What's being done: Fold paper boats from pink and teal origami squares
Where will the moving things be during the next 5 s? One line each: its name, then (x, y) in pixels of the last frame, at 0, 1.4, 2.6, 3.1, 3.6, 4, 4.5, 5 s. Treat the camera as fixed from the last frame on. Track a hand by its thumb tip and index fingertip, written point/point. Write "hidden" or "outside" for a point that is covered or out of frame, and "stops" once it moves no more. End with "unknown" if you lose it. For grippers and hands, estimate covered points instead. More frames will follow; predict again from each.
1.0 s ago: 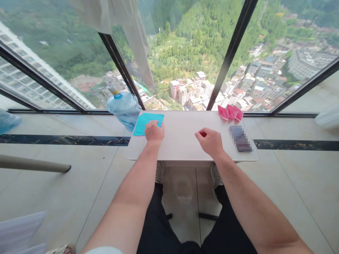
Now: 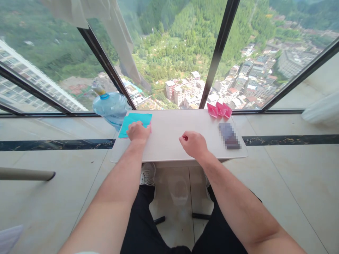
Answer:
teal origami sheet: (135, 123) hidden (183, 130) (182, 133) (182, 126) (183, 126) (180, 131) (179, 131)
right hand: (182, 138)/(182, 141) (184, 133)/(184, 135) (195, 129)/(196, 130) (198, 131)/(196, 127) (192, 138)/(193, 121) (194, 126)/(196, 129) stops

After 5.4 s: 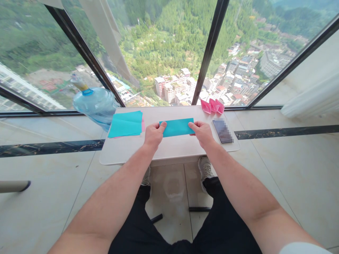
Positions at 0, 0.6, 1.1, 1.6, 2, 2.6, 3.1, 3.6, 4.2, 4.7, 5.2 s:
teal origami sheet: (177, 127) (177, 127) (177, 127) (177, 127) (172, 144) (172, 139) (177, 136) (176, 135) (171, 131) (168, 128) (166, 126)
left hand: (167, 122)/(162, 132) (167, 122)/(162, 132) (167, 122)/(162, 132) (166, 123)/(162, 132) (177, 132)/(176, 131) (175, 127)/(171, 129) (178, 123)/(173, 128) (174, 121)/(169, 126) (165, 119)/(162, 124) (160, 117)/(156, 123) (159, 117)/(155, 121)
right hand: (187, 123)/(191, 128) (187, 122)/(191, 128) (188, 123)/(191, 128) (189, 123)/(191, 127) (182, 133)/(186, 136) (181, 125)/(185, 128) (179, 125)/(185, 129) (178, 126)/(183, 130) (178, 131)/(180, 134) (178, 132)/(180, 136) (178, 132)/(183, 139)

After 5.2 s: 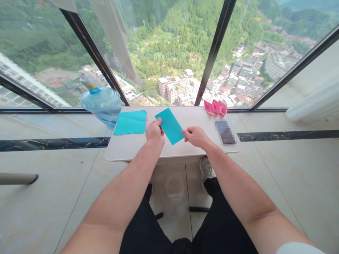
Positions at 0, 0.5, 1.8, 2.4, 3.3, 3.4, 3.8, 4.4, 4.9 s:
teal origami sheet: (170, 126) (187, 142) (182, 138) stops
left hand: (163, 116)/(159, 120) (182, 129)/(180, 125) (175, 139)/(180, 137) (174, 138)/(180, 135) (179, 140)/(180, 137) stops
right hand: (181, 131)/(186, 138) (189, 134)/(189, 137) (189, 131)/(188, 127) (189, 135)/(185, 137) (188, 138)/(183, 139) stops

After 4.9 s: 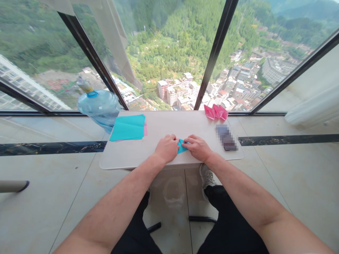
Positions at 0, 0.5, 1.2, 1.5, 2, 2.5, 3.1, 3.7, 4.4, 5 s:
left hand: (178, 146)/(178, 142) (178, 146)/(179, 141) (178, 147)/(182, 146) (178, 147)/(182, 145) (181, 149)/(182, 144) (181, 149)/(185, 144) (181, 150)/(186, 143) (181, 146)/(180, 136) (176, 145)/(181, 140) (175, 146)/(177, 143)
right hand: (186, 146)/(182, 147) (186, 146)/(182, 147) (187, 145)/(181, 147) (188, 146)/(182, 147) (192, 146)/(188, 149) (193, 146)/(187, 144) (198, 147)/(189, 142) (192, 147)/(186, 139) (188, 140)/(182, 135) (192, 150)/(186, 147)

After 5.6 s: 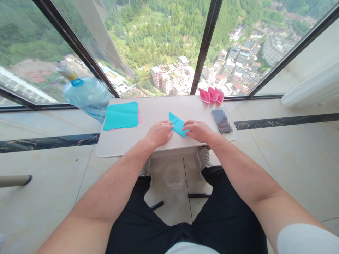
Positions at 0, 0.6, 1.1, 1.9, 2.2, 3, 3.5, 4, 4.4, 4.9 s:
right hand: (187, 133)/(182, 131) (188, 132)/(184, 133) (186, 126)/(184, 128) (186, 129)/(183, 129) (185, 123)/(184, 125) (182, 121)/(182, 122) (181, 121)/(182, 122) (185, 122)/(188, 122) (190, 121)/(192, 121) (187, 120)/(190, 121)

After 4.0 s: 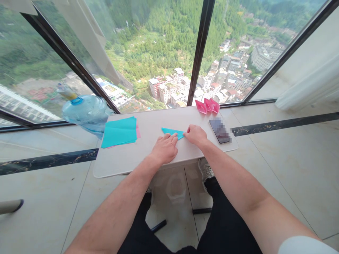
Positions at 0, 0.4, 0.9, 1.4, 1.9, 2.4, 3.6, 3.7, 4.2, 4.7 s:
teal origami sheet: (174, 133) (176, 133) (175, 133) (173, 133) (173, 134) (173, 134) (176, 132) (176, 133) (175, 135) (176, 141)
left hand: (175, 147)/(179, 140) (174, 144)/(178, 140) (171, 143)/(178, 139) (168, 144)/(178, 139) (168, 145)/(177, 139) (169, 148)/(176, 139) (171, 148)/(178, 139) (172, 146)/(177, 139) (173, 143)/(175, 142) (172, 142)/(172, 133)
right hand: (184, 134)/(187, 133) (189, 132)/(191, 132) (186, 132)/(189, 133) (177, 138)/(181, 138) (173, 142)/(178, 138) (177, 146)/(176, 146) (181, 136)/(183, 130) (180, 137)/(183, 132) (182, 137)/(180, 134) (181, 138)/(178, 133)

